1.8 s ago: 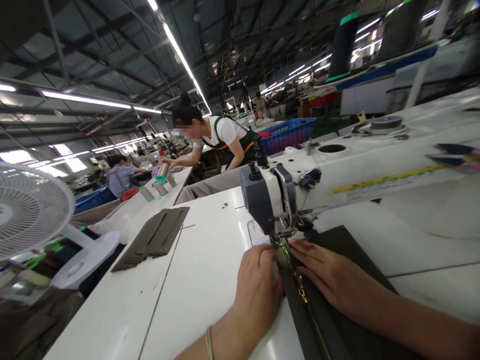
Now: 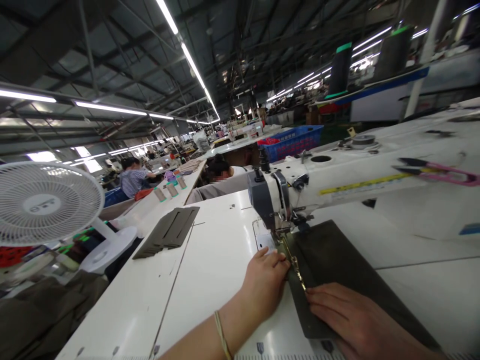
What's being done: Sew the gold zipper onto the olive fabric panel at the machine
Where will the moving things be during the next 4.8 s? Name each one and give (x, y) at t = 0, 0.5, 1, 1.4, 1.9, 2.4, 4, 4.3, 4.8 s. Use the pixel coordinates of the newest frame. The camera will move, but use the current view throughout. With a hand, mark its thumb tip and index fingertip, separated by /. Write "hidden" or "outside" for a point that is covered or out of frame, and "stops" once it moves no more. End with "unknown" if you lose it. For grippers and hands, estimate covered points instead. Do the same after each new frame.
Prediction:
olive fabric panel with gold zipper: (341, 278) (336, 275) (326, 259) (326, 254) (323, 251) (320, 247) (315, 255) (318, 247) (323, 245)
left hand: (283, 271)/(292, 266) (288, 271)/(293, 265) (285, 262)/(290, 255) (283, 256)/(288, 250) (284, 261)/(289, 256) (281, 261)/(283, 257) (283, 263)/(290, 255) (286, 270)/(291, 267) (286, 268)/(293, 266)

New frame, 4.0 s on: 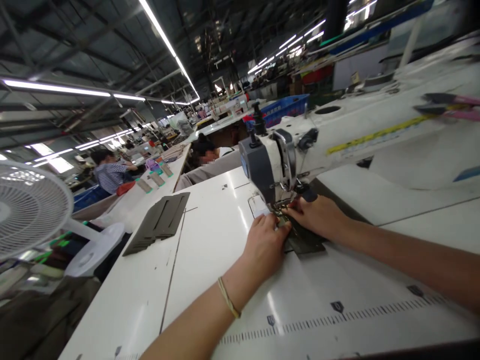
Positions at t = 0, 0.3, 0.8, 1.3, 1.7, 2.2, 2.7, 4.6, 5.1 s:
olive fabric panel with gold zipper: (315, 222) (320, 213) (325, 210) (318, 204) (316, 208) (313, 206) (307, 206) (323, 233) (334, 237)
left hand: (284, 235)/(290, 226) (288, 242)/(292, 238) (288, 239)/(295, 237) (283, 226)/(286, 227) (286, 238)/(287, 231) (286, 229)/(285, 229) (282, 220)/(279, 224) (276, 237)/(276, 248) unknown
right hand: (290, 208)/(294, 210) (317, 247)/(297, 238) (312, 235)/(294, 238) (303, 220)/(287, 225) (305, 230)/(290, 226) (300, 223)/(287, 219) (291, 213)/(285, 217) unknown

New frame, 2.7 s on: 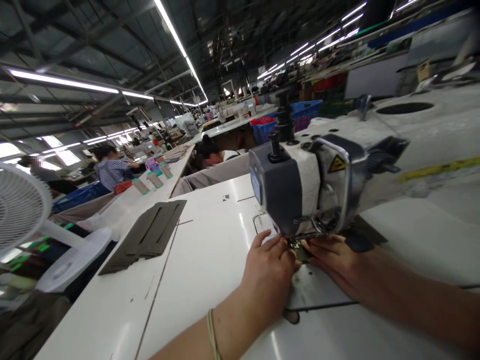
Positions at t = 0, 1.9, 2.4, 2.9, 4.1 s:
olive fabric panel with gold zipper: (337, 243) (385, 312) (394, 312) (401, 311) (389, 301)
left hand: (300, 257)/(295, 262) (304, 313)/(296, 311) unknown

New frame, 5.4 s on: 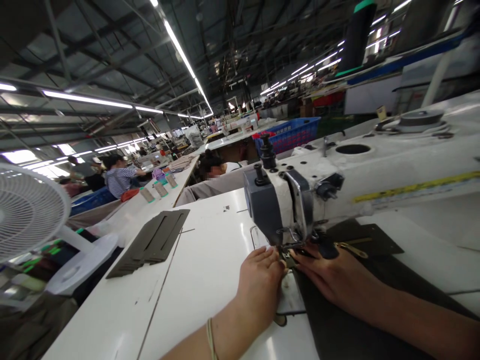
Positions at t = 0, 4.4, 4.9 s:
olive fabric panel with gold zipper: (364, 300) hidden outside

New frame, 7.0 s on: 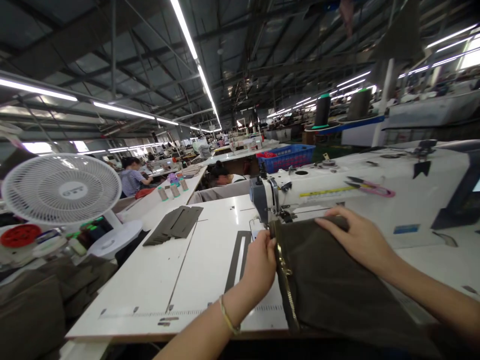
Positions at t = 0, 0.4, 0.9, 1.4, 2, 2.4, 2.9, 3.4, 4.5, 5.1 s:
olive fabric panel with gold zipper: (330, 275) (316, 276) (313, 274) (307, 271) (311, 273) (314, 275) (309, 273) (297, 274) (310, 268) (314, 258)
slotted olive fabric strip: (239, 260) (239, 260) (239, 260) (239, 260) (239, 260) (239, 260) (238, 270) (250, 288) (286, 274) (280, 264)
left hand: (272, 244)/(276, 240) (295, 299)/(281, 249) (297, 302)/(278, 244) (295, 301)/(275, 242) (295, 301)/(276, 242) (295, 302)/(275, 243) (273, 300)/(256, 240) (241, 317)/(247, 291) (274, 259)/(281, 256) (274, 254)/(282, 249)
right hand: (321, 224)/(329, 225) (309, 231)/(310, 233) (310, 248)/(304, 245) (295, 284)/(286, 248) (289, 260)/(279, 247) (300, 258)/(305, 236) (291, 273)/(282, 255) (288, 274)/(274, 253) (297, 272)/(283, 242) (291, 269)/(279, 241)

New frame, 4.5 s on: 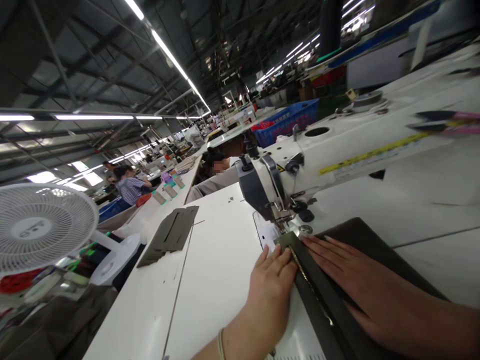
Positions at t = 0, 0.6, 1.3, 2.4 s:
olive fabric panel with gold zipper: (353, 285) (354, 264) (356, 268) (336, 260)
slotted olive fabric strip: (315, 295) (299, 282) (295, 282) (307, 276)
left hand: (293, 272)/(301, 265) (291, 267)/(302, 255) (286, 268)/(298, 259) (289, 253)/(292, 249)
right hand: (331, 287)/(302, 250) (320, 286)/(295, 247) (324, 278)/(304, 243) (318, 260)/(295, 236)

